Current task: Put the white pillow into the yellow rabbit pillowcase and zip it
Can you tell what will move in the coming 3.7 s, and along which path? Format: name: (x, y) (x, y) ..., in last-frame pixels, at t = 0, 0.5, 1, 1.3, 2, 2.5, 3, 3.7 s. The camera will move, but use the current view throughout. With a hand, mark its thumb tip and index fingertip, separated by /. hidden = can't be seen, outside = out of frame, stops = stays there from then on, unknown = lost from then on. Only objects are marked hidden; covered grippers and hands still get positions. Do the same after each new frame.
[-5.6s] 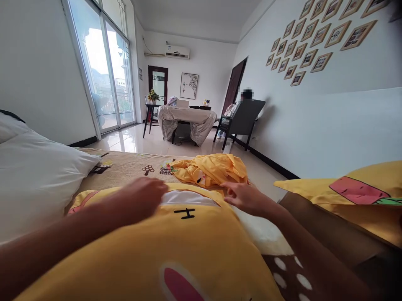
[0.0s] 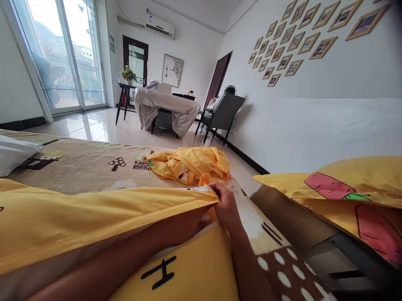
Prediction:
white pillow: hidden hidden hidden (77, 257) (78, 258) (79, 259) (88, 254) (93, 252)
right hand: (207, 196)/(204, 192) (217, 202)/(206, 192) (207, 194)/(206, 191) (207, 197)/(206, 193) (212, 201)/(204, 192) (213, 202)/(205, 194) (209, 202)/(203, 198) (209, 202)/(202, 193)

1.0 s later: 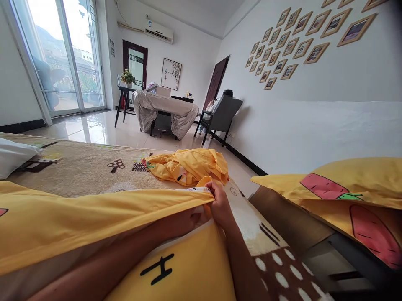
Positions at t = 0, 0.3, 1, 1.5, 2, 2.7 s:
yellow rabbit pillowcase: (119, 224) (118, 225) (117, 226) (120, 225) (123, 224) (128, 224)
white pillow: hidden (78, 258) (79, 259) (79, 260) (89, 255) (94, 253)
right hand: (206, 195)/(205, 192) (206, 198)/(205, 194) (210, 202)/(203, 193) (212, 203)/(203, 195) (208, 203)/(202, 199) (208, 203)/(200, 194)

